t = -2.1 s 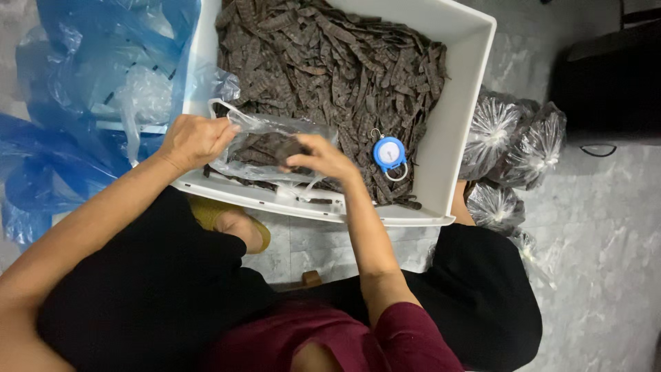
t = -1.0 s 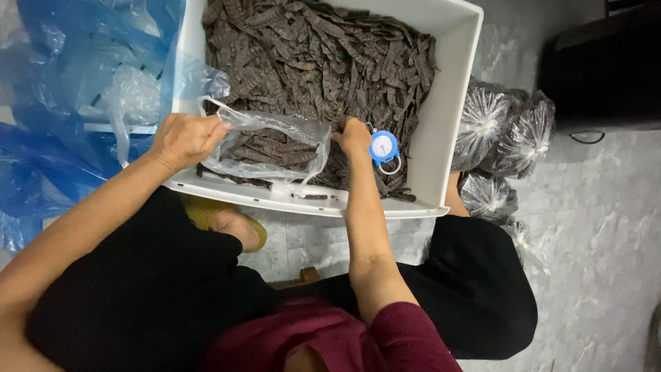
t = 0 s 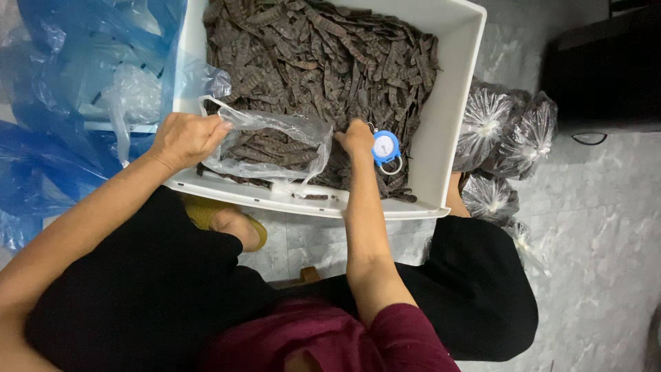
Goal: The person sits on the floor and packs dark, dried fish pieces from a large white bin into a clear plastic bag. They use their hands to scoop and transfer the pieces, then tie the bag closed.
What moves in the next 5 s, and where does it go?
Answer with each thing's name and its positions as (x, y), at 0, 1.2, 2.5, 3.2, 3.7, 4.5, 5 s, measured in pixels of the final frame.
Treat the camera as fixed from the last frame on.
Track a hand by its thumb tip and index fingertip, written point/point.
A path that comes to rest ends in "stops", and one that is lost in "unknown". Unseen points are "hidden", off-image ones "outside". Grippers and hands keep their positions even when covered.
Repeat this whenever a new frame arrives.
clear plastic bag: (266, 147) (270, 154) (288, 177) (276, 178) (277, 179) (285, 176) (286, 178)
handful of dried fish pieces: (349, 126) (333, 91) (334, 128) (318, 153) (284, 177) hidden hidden
left hand: (230, 124)/(214, 133) (230, 135)/(215, 142) (260, 161)/(247, 166) (252, 160)/(239, 165) (256, 163)/(242, 168) stops
right hand: (329, 130)/(345, 119) (318, 84)/(332, 66) (322, 125)/(336, 115) (306, 159)/(308, 146) (281, 176)/(280, 165) (365, 122)/(373, 112) (330, 139)/(343, 122)

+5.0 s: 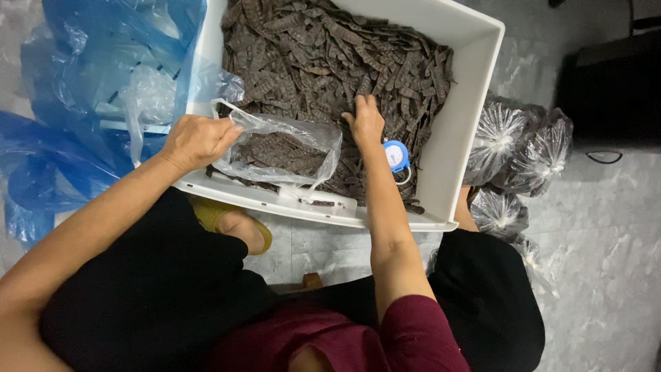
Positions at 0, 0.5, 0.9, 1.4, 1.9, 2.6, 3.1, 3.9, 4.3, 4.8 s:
clear plastic bag: (278, 151) (281, 149) (278, 149) (278, 139) (268, 127) (271, 132) (282, 154) (297, 157) stops
handful of dried fish pieces: (354, 104) (354, 92) (344, 106) (363, 93) (279, 131) (274, 130) hidden hidden hidden hidden
handful of dried fish pieces: hidden hidden hidden hidden hidden hidden hidden (351, 113) (350, 96) (345, 101)
left hand: (241, 128)/(225, 135) (244, 125)/(227, 132) (243, 125)/(227, 132) (247, 113)/(228, 120) (240, 105)/(223, 114) (249, 112)/(232, 121) (253, 132)/(237, 138) (263, 136)/(247, 142) (256, 132)/(240, 138) (264, 136)/(249, 142)
right hand: (335, 105)/(352, 82) (337, 83)/(352, 71) (327, 103)/(341, 88) (351, 86)/(358, 72) (282, 141)/(273, 120) (265, 140)/(271, 116) (306, 96)/(326, 66) (335, 122)/(344, 101) (331, 93)/(351, 73) (330, 101)/(339, 85)

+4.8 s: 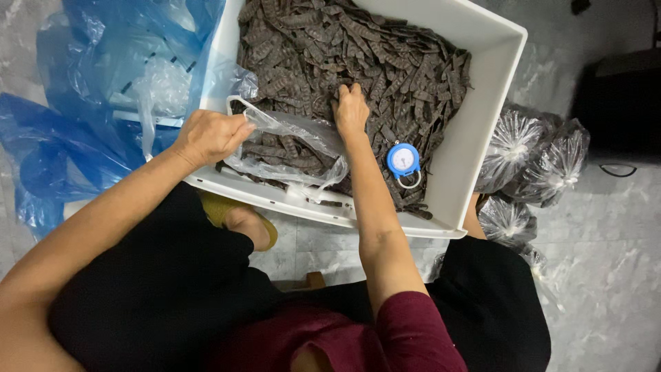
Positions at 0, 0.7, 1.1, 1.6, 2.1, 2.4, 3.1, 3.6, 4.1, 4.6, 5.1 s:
handful of dried fish pieces: (343, 93) (293, 140) hidden hidden hidden hidden hidden hidden hidden hidden hidden
handful of dried fish pieces: hidden hidden hidden hidden hidden (339, 105) (375, 107) (377, 97) (373, 102) (356, 95) (313, 136)
right hand: (327, 92)/(337, 76) (282, 146)/(287, 131) (295, 122)/(295, 110) (347, 107)/(350, 78) (340, 95)/(340, 73) (313, 112)/(332, 86) (358, 100)/(365, 88) (373, 87)/(380, 82) (365, 94)/(374, 89) (343, 91)/(355, 82) (306, 143)/(298, 141)

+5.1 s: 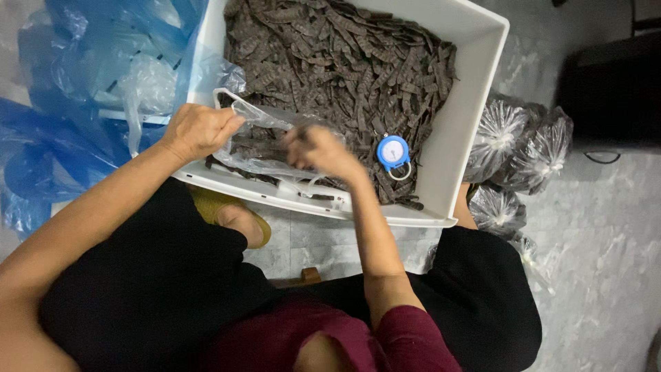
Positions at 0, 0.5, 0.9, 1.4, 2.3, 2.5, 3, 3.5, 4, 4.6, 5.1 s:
handful of dried fish pieces: hidden hidden hidden hidden hidden (376, 108) (360, 95) (357, 95) (368, 80) (371, 80) (348, 106)
right hand: (292, 145)/(285, 142) (290, 129)/(291, 116) (368, 99)/(372, 91) (361, 110)/(366, 97) (359, 103)/(360, 96) (367, 94)/(371, 88) (359, 82)/(365, 73) (342, 87)/(367, 80) (360, 69)/(368, 59) (360, 70)/(372, 53) (328, 110)/(337, 95)

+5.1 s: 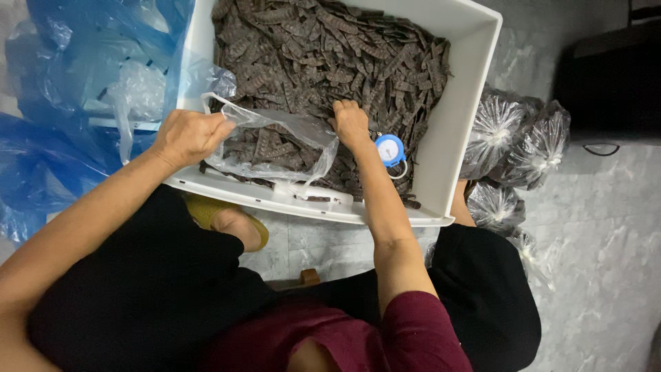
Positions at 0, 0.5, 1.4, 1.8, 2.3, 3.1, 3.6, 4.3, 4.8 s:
handful of dried fish pieces: (340, 109) (341, 78) (332, 107) (264, 142) hidden hidden hidden hidden hidden
handful of dried fish pieces: hidden hidden hidden hidden hidden hidden (389, 100) (384, 93) (362, 102)
right hand: (321, 114)/(329, 99) (329, 86)/(338, 52) (325, 107)/(326, 93) (271, 157)/(267, 129) (338, 90)/(334, 52) (323, 54)/(325, 47) (368, 83)/(389, 83) (376, 78)/(393, 75) (349, 105)/(368, 86)

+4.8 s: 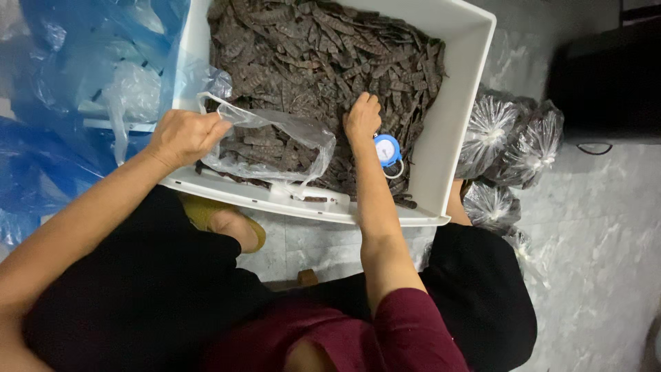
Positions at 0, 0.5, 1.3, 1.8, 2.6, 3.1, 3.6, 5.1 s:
clear plastic bag: (268, 144) (270, 144) (264, 145) (264, 140) (265, 130) (305, 81) (337, 88) (331, 103)
handful of dried fish pieces: (357, 103) (360, 95) (302, 126) (258, 125) hidden hidden hidden hidden
left hand: (232, 122)/(215, 129) (230, 124)/(213, 130) (231, 122)/(213, 130) (232, 120)/(218, 126) (238, 103)/(221, 109) (228, 19)/(238, 56) (302, 63)/(299, 38) outside
right hand: (345, 106)/(363, 87) (350, 88)/(361, 73) (283, 130)/(286, 111) (257, 129)/(261, 110) (323, 136)/(321, 140) (413, 89)/(426, 69) (377, 117)/(412, 101) (379, 119)/(388, 105)

